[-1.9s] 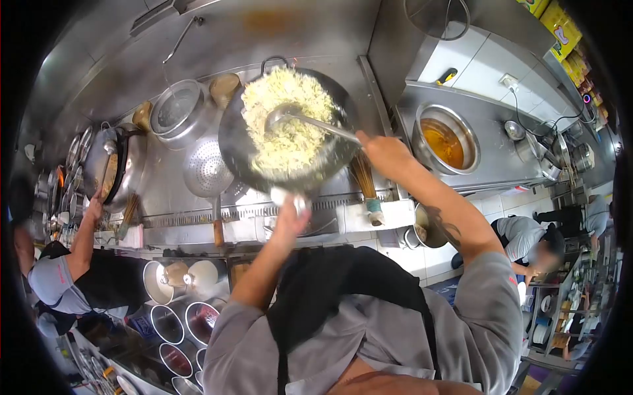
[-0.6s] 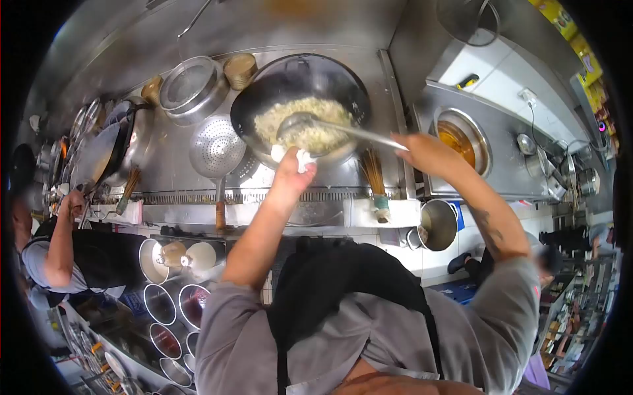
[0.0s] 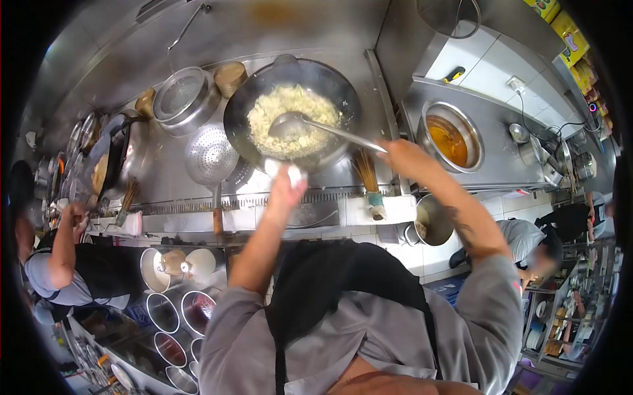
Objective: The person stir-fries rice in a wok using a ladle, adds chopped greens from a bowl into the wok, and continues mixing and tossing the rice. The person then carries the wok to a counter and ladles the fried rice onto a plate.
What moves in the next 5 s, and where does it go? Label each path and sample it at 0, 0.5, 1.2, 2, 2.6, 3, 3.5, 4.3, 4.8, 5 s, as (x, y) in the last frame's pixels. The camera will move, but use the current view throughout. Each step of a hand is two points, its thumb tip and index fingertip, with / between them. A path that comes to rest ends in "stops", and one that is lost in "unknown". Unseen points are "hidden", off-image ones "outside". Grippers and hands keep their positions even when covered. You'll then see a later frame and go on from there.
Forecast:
large black wok: (292, 117) (287, 107) (284, 105) (294, 115) (288, 112) (287, 113) (285, 107) (298, 134) (295, 127) (294, 117)
steel ladle with wooden handle: (346, 135) (353, 121) (315, 122) (340, 138) (347, 145) (358, 96) (302, 111) (344, 127) (342, 128) (355, 100)
white cloth: (286, 172) (282, 154) (282, 153) (288, 168) (277, 165) (278, 160) (281, 154) (304, 208) (299, 199) (284, 164)
left hand: (294, 172)/(297, 171) (287, 146)/(289, 147) (287, 145)/(288, 146) (305, 175)/(302, 169) (284, 161)/(291, 161) (284, 158)/(287, 158) (287, 145)/(287, 146) (313, 199)/(314, 194) (300, 182)/(305, 184) (290, 161)/(294, 163)
right hand: (384, 158)/(381, 144) (391, 154)/(391, 139) (341, 147)/(340, 136) (379, 159)/(373, 147) (391, 163)/(385, 152) (404, 128)/(403, 114) (324, 129)/(324, 125) (381, 151)/(380, 140) (375, 152)/(376, 142) (396, 137)/(396, 122)

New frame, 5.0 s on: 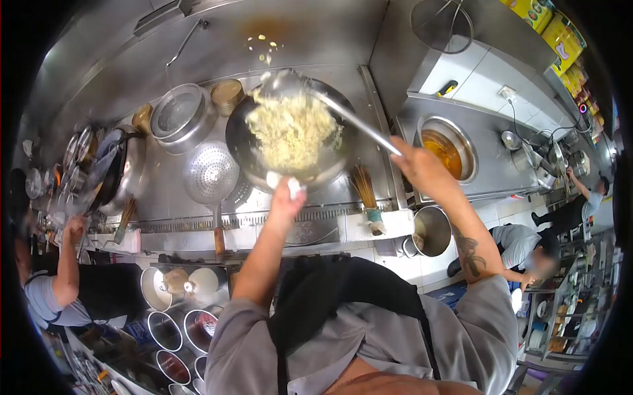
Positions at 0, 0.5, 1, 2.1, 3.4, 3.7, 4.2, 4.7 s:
large black wok: (294, 136) (287, 125) (293, 140) (286, 124) (293, 140) (292, 145) (297, 145) (290, 155)
steel ladle with wooden handle: (356, 121) (326, 153) (334, 136) (352, 83) (353, 152) (368, 142) (349, 188) (340, 192)
white cloth: (285, 184) (284, 172) (292, 208) (281, 172) (286, 192) (273, 209) (283, 220) (276, 223)
left hand: (291, 181)/(294, 183) (290, 164)/(290, 164) (299, 202)/(302, 202) (287, 164)/(288, 165) (292, 194)/(296, 193) (281, 203)/(283, 205) (293, 217)/(291, 213) (286, 219)/(287, 219)
right hand: (396, 157)/(395, 142) (348, 176)/(346, 172) (374, 156)/(370, 144) (374, 125)/(377, 108) (393, 176)/(388, 158) (386, 192)/(383, 166) (352, 193)/(348, 192) (337, 194)/(332, 195)

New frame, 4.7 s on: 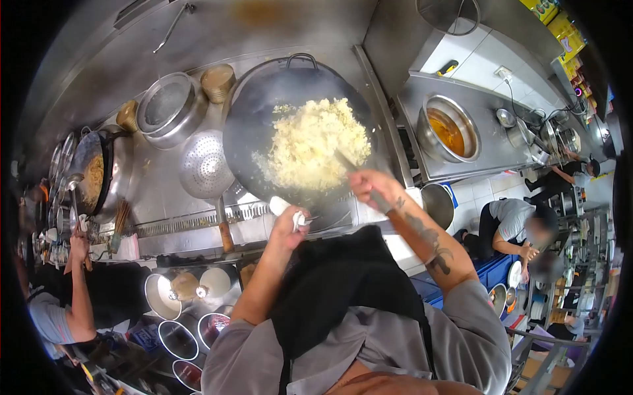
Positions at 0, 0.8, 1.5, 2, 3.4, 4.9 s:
large black wok: (300, 138) (295, 136) (389, 200) (441, 321) (439, 342) (440, 353)
steel ladle with wooden handle: (358, 175) (368, 172) (448, 274) (431, 380) outside (409, 388)
white cloth: (290, 212) (283, 205) (328, 272) (372, 352) (382, 348) (384, 360)
left hand: (300, 207)/(301, 207) (291, 199)/(291, 200) (335, 267)/(339, 270) (408, 348)/(408, 348) (389, 348)/(387, 350) (394, 358)/(392, 362)
right hand: (355, 177)/(349, 178) (368, 169)/(354, 169) (446, 281)/(437, 271) (457, 384)/(456, 376) outside outside/(400, 394)

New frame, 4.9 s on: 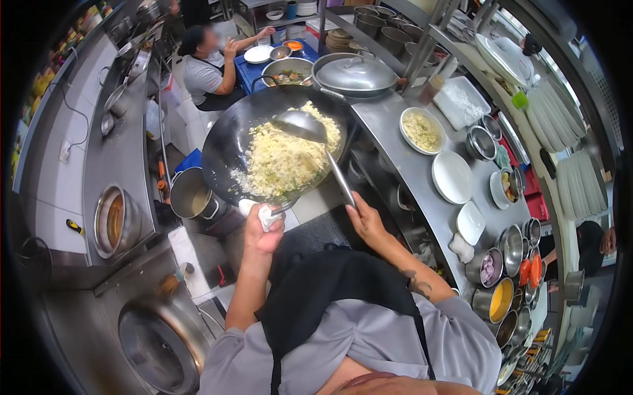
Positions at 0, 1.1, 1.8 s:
large black wok: (279, 146) (265, 155) (309, 163)
steel ladle with wooden handle: (341, 182) (354, 154) (354, 220)
white cloth: (259, 213) (259, 222) (272, 223)
left hand: (263, 202)/(267, 205) (265, 217)/(268, 217) (280, 221)/(281, 224)
right hand: (351, 208)/(353, 193) (349, 164)/(348, 162) (357, 225)/(348, 223)

